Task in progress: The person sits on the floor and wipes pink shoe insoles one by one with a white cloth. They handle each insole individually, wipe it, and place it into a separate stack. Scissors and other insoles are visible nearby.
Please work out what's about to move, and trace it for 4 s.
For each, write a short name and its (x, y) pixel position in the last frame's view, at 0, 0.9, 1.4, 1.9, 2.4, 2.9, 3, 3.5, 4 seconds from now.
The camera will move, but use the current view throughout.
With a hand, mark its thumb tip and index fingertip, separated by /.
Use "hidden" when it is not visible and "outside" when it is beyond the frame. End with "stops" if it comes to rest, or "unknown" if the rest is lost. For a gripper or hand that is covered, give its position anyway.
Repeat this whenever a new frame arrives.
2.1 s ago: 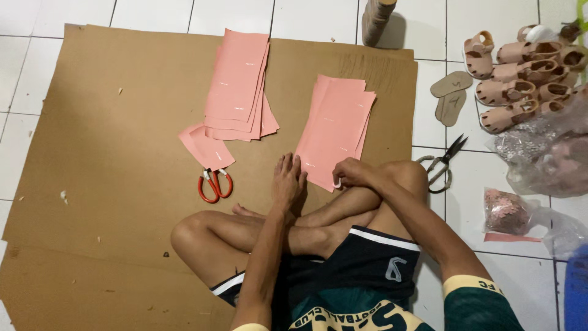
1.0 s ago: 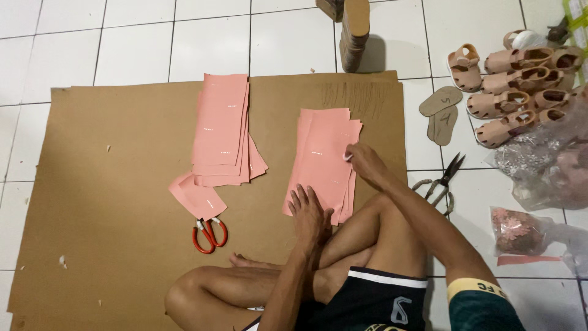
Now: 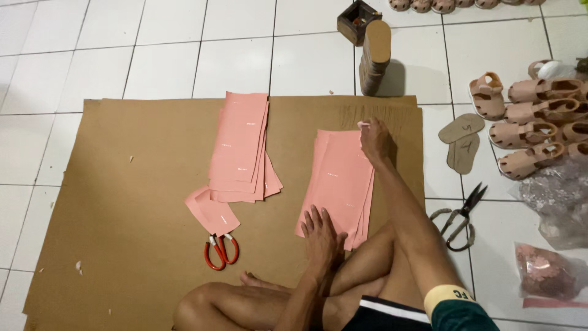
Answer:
small pale pinkish-white cloth: (364, 124) (323, 163) (315, 203) (358, 205) (344, 220) (342, 234) (345, 232) (346, 221) (347, 208)
pink insole sheet: (343, 187) (343, 187) (343, 187) (343, 187) (343, 186) (345, 180) (348, 178) (388, 157) (323, 200)
left hand: (344, 235)/(322, 209) (310, 230)/(301, 216) (308, 232)/(297, 215) (310, 229)/(300, 218) (314, 225)/(304, 215) (330, 230)/(321, 217) (330, 231)/(320, 217) (352, 233)/(330, 206) (297, 209)/(296, 186)
right hand: (362, 128)/(363, 128) (326, 161)/(324, 162) (315, 205)/(315, 203) (352, 198)/(353, 198) (327, 215)/(336, 211) (321, 213)/(321, 219) (325, 212)/(327, 217) (413, 166)/(407, 170) (354, 181)/(341, 186)

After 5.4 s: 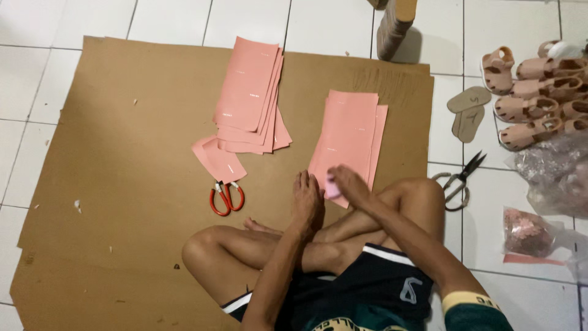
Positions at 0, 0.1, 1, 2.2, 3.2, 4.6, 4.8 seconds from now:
small pale pinkish-white cloth: (332, 188) (353, 153) (350, 181) (384, 105) (381, 108) (351, 191) (352, 193)
pink insole sheet: (347, 143) (347, 143) (347, 143) (347, 143) (347, 143) outside outside
left hand: (322, 192)/(312, 176) (320, 193)/(311, 175) (337, 188)/(319, 170) (339, 193)/(322, 173) (335, 192)/(315, 177) outside outside
right hand: (339, 174)/(334, 168) (354, 149)/(351, 147) (350, 173)/(350, 169) (381, 98)/(385, 95) (390, 104)/(394, 104) (337, 169)/(348, 145) (338, 170)/(349, 146)

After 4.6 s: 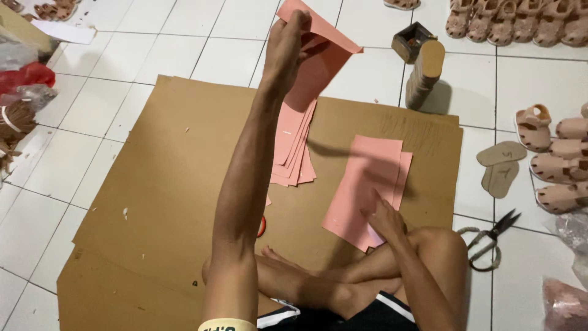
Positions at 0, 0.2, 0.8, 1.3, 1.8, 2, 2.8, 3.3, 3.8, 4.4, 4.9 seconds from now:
small pale pinkish-white cloth: (374, 234) (375, 237) (372, 187) (369, 185) (348, 215) (358, 161) (351, 169) (363, 178) (349, 210) (395, 195) (368, 212)
pink insole sheet: (317, 53) (282, 44) (284, 126) stops
left hand: (304, 11)/(311, 25) (262, 35)/(269, 47) (336, 216)/(330, 204) (344, 227)/(336, 208) (344, 228)/(339, 208) (343, 229)/(339, 210) (343, 231)/(340, 213) (343, 228)/(335, 206) (343, 229)/(334, 202) (353, 219)/(343, 214) (346, 216)/(344, 210)
right hand: (361, 210)/(375, 187) (362, 211)/(375, 189) (378, 182)/(383, 176) (370, 185)/(366, 183) (352, 214)/(346, 206) (359, 154)/(360, 159) (367, 178)/(350, 166) (369, 177)/(361, 170) (353, 207)/(350, 202) (394, 199)/(394, 194) (370, 211)/(366, 204)

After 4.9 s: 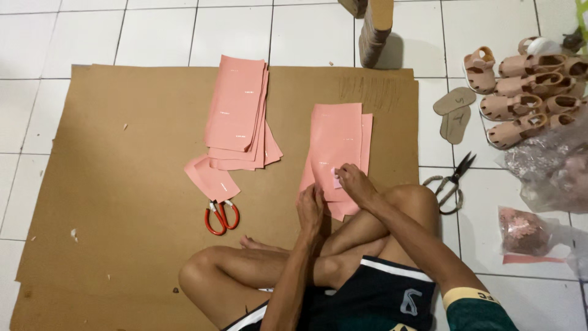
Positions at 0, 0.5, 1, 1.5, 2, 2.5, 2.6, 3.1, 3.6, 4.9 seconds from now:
small pale pinkish-white cloth: (337, 178) (317, 160) (321, 122) (349, 140) (325, 160) (349, 181) (363, 166) (351, 161) (312, 129) (351, 163)
pink insole sheet: (335, 153) (335, 151) (336, 151) (335, 153) (334, 153) (348, 151) (347, 150) (334, 150) (334, 155) (327, 83)
left hand: (317, 187)/(315, 181) (314, 192)/(314, 186) (314, 193)/(314, 187) (311, 196)/(313, 189) (306, 198)/(310, 190) (321, 198)/(315, 193) (331, 198)/(320, 191) (313, 177)/(302, 176) (314, 190)/(308, 187) (297, 72)/(295, 62)
right hand: (339, 177)/(335, 171) (320, 159)/(314, 151) (330, 119)/(324, 112) (352, 139)/(349, 141) (329, 160)/(325, 157) (352, 176)/(349, 174) (372, 165)/(367, 161) (351, 162)/(357, 154) (318, 125)/(316, 119) (351, 161)/(348, 155)

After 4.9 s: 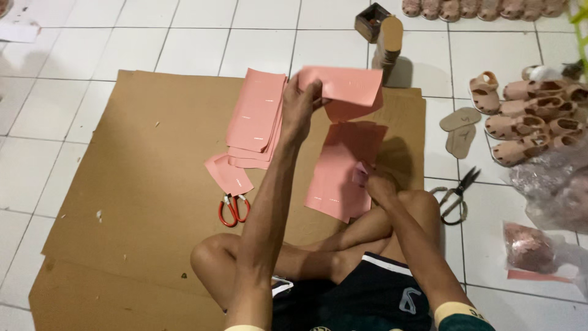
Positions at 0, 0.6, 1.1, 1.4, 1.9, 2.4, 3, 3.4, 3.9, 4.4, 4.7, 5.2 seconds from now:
small pale pinkish-white cloth: (361, 174) (359, 173) (328, 173) (285, 157) (298, 153) (273, 95) (295, 194) (361, 175) (343, 146) (353, 196) (351, 186) (352, 209)
pink insole sheet: (257, 109) (257, 109) (257, 109) (257, 109) (268, 124) (233, 93) (202, 148) stops
pink insole sheet: (342, 90) (181, 86) (200, 150) (203, 156) (203, 156) (203, 156) hidden hidden hidden hidden hidden hidden
stack of pink insole sheets: (258, 120) (258, 120) (258, 120) (261, 121) (271, 134) (237, 105) (206, 156) stops
left hand: (316, 82)/(315, 74) (149, 85)/(159, 84) (212, 168)/(205, 162) (244, 139)/(226, 128) (262, 142)/(247, 145) (208, 97)/(214, 98) (230, 173)/(219, 168) (331, 208)/(317, 189) (326, 214)/(315, 193) (318, 210)/(307, 195) (301, 191)/(292, 180) (308, 201)/(304, 191)
right hand: (361, 171)/(359, 166) (364, 174)/(363, 159) (317, 160)/(325, 168) (276, 145)/(283, 153) (291, 144)/(294, 148) (256, 85)/(259, 85) (289, 177)/(289, 179) (361, 169)/(355, 166) (345, 147)/(342, 149) (350, 190)/(347, 185) (352, 180)/(349, 175) (354, 207)/(349, 205)

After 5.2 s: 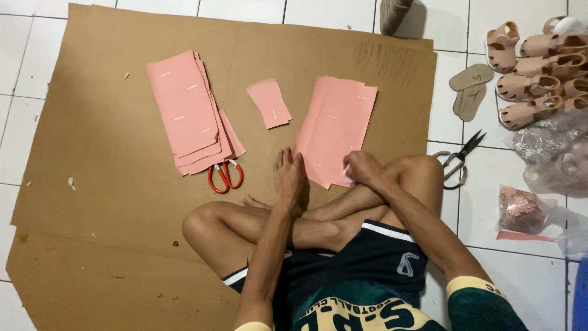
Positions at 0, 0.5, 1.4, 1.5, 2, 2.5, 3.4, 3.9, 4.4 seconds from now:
small pale pinkish-white cloth: (348, 172) (337, 152) (331, 167) (341, 147) (356, 120) (330, 132) (319, 112) (307, 130) (295, 164)
thin stack of pink insole sheets: (335, 131) (328, 126) stops
left hand: (303, 163)/(299, 153) (292, 153)/(283, 141) (304, 166)/(293, 146) (313, 172)/(293, 150) (321, 177)/(306, 153) (316, 179)/(306, 153) (317, 180)/(307, 153) (292, 172)/(281, 150) (293, 170)/(279, 147)
right hand: (350, 170)/(345, 168) (338, 148)/(335, 143) (333, 166)/(330, 163) (342, 142)/(341, 140) (359, 120)/(353, 115) (328, 137)/(328, 127) (329, 118)/(319, 100) (314, 139)/(307, 122) (308, 173)/(295, 161)

